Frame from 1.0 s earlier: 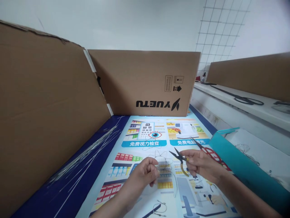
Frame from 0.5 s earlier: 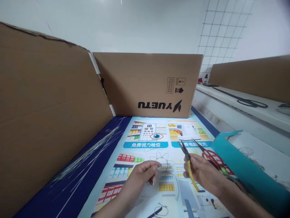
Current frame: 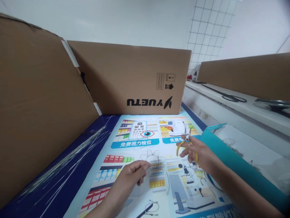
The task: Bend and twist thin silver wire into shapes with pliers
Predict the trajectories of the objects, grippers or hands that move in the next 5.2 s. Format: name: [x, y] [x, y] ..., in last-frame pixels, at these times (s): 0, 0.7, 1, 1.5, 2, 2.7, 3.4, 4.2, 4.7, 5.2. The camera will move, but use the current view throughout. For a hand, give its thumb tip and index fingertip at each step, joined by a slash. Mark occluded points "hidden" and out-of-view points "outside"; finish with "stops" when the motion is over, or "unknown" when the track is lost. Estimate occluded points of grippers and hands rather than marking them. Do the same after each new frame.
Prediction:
yellow-handled needle-nose pliers: [187, 140] [178, 155] [177, 155] [168, 175] [165, 179] [167, 186] [166, 179] [165, 180] [165, 181] [165, 185]
bent thin silver wire piece: [151, 168] [153, 170] [150, 170] [147, 171] [151, 178] [150, 176] [150, 176] [152, 178] [152, 179] [155, 181]
left hand: [148, 164]/[151, 166] [149, 170]/[153, 169] [149, 166]/[152, 170] [148, 164]/[147, 175] [151, 167]/[150, 178] [148, 164]/[149, 177] [148, 164]/[149, 177] [150, 167]/[151, 180] [151, 167]/[150, 178] [153, 179]/[155, 185]
right hand: [187, 143]/[182, 138] [175, 157]/[172, 158] [174, 157]/[172, 158] [171, 171]/[170, 168] [172, 168]/[167, 166] [164, 192]/[175, 196] [171, 173]/[169, 166] [172, 171]/[168, 168] [171, 172]/[172, 175] [172, 183]/[173, 183]

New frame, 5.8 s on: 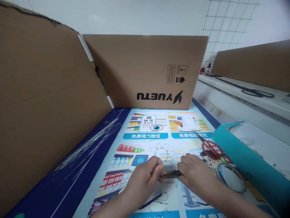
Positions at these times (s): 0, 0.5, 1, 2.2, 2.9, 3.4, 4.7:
yellow-handled needle-nose pliers: [174, 174] [175, 171] [170, 179] [169, 181] [170, 180] [172, 183] [174, 184]
bent thin silver wire piece: [163, 169] [161, 166] [159, 173] [160, 173] [161, 171] [165, 176] [156, 166]
left hand: [162, 165]/[163, 173] [160, 161]/[160, 172] [161, 161]/[161, 171] [162, 162]/[161, 173] [161, 163]/[161, 171] [161, 176]/[164, 176] [157, 180]/[152, 186]
right hand: [180, 177]/[181, 173] [179, 172]/[181, 173] [177, 171]/[174, 168] [177, 172]/[174, 169] [178, 176]/[179, 178] [179, 185]/[178, 183] [182, 182]/[182, 182]

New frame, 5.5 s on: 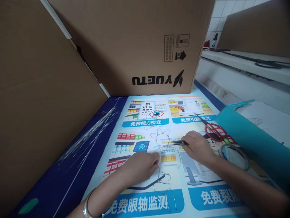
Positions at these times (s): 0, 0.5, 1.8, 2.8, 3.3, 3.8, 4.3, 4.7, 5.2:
yellow-handled needle-nose pliers: [182, 143] [181, 143] [180, 143] [184, 139] [184, 140] [180, 151] [176, 163] [177, 159] [174, 163]
bent thin silver wire piece: [159, 149] [160, 148] [158, 150] [157, 150] [157, 150] [158, 150] [158, 171] stops
left hand: [158, 164]/[154, 167] [163, 166]/[156, 165] [154, 173]/[154, 165] [128, 161]/[127, 166] [130, 159]/[128, 166] [127, 152]/[127, 156] [128, 143]/[129, 146] [136, 131]/[138, 135] [145, 129]/[147, 133]
right hand: [185, 143]/[182, 142] [185, 143]/[183, 142] [185, 144]/[182, 142] [186, 141]/[184, 140] [187, 141]/[184, 141] [181, 152]/[183, 152] [187, 164]/[184, 160] [188, 161]/[184, 158] [185, 162]/[183, 161]

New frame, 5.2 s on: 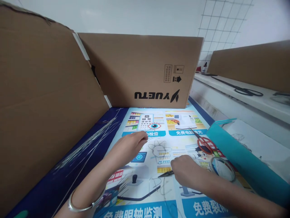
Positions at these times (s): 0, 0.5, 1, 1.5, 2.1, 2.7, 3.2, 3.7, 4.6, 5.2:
yellow-handled needle-nose pliers: [169, 173] [184, 156] [197, 143] [161, 169] [167, 156] [170, 147] [174, 144] [174, 145] [175, 146] [173, 148]
bent thin silver wire piece: [148, 140] [152, 148] [160, 152] [163, 157] [160, 149] [160, 151] [161, 151] stops
left hand: [146, 140]/[147, 144] [148, 145]/[149, 148] [154, 157]/[158, 157] [158, 161]/[163, 158] [151, 155]/[154, 160] [152, 151]/[157, 155] [158, 151]/[158, 153] [163, 152]/[159, 154] [167, 153]/[161, 155] [164, 150]/[163, 153]
right hand: [178, 172]/[177, 172] [191, 158]/[188, 157] [200, 146]/[196, 144] [169, 163]/[165, 166] [168, 157]/[167, 158] [169, 153]/[167, 154] [166, 151]/[167, 150] [166, 151]/[167, 150] [166, 152]/[167, 151] [165, 152]/[166, 153]

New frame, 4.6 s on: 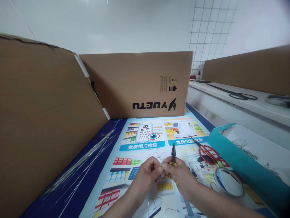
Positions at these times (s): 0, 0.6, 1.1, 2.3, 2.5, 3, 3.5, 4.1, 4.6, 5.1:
yellow-handled needle-nose pliers: [174, 158] [172, 160] [172, 160] [172, 170] stops
bent thin silver wire piece: [162, 165] [162, 164] [162, 165] [161, 170] [161, 170] [161, 171] [161, 171] [161, 171] [161, 169] [163, 168]
left hand: [165, 167]/[160, 170] [163, 164]/[162, 167] [162, 163]/[160, 168] [157, 160]/[157, 165] [158, 161]/[157, 165] [159, 161]/[158, 167] [158, 162]/[158, 167] [159, 162]/[159, 168] [160, 163]/[161, 169] [160, 167]/[163, 172]
right hand: [164, 165]/[166, 164] [164, 165]/[165, 166] [163, 167]/[166, 168] [176, 163]/[177, 162] [176, 163]/[177, 162] [176, 164]/[177, 163] [175, 164]/[177, 164] [176, 164]/[179, 166] [177, 169]/[178, 171] [178, 171]/[178, 171]

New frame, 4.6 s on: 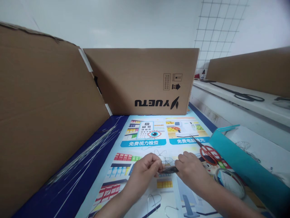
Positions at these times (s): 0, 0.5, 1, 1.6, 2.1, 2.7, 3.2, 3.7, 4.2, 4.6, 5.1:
yellow-handled needle-nose pliers: [172, 170] [172, 170] [172, 169] [172, 167] [170, 173] [168, 175] [168, 174] [169, 174] [169, 173] [170, 174] [171, 175]
left hand: [161, 161]/[162, 167] [161, 165]/[164, 170] [161, 164]/[163, 170] [157, 159]/[158, 165] [159, 160]/[158, 167] [161, 161]/[158, 170] [161, 162]/[159, 170] [161, 161]/[159, 168] [160, 164]/[162, 168] [162, 169]/[166, 170] [164, 170]/[167, 172]
right hand: [178, 168]/[179, 170] [178, 170]/[178, 170] [177, 169]/[178, 170] [174, 169]/[177, 169] [176, 167]/[177, 170] [174, 166]/[175, 168] [175, 166]/[175, 169] [176, 165]/[178, 171] [176, 171]/[176, 172] [177, 174]/[177, 175] [178, 174]/[177, 175]

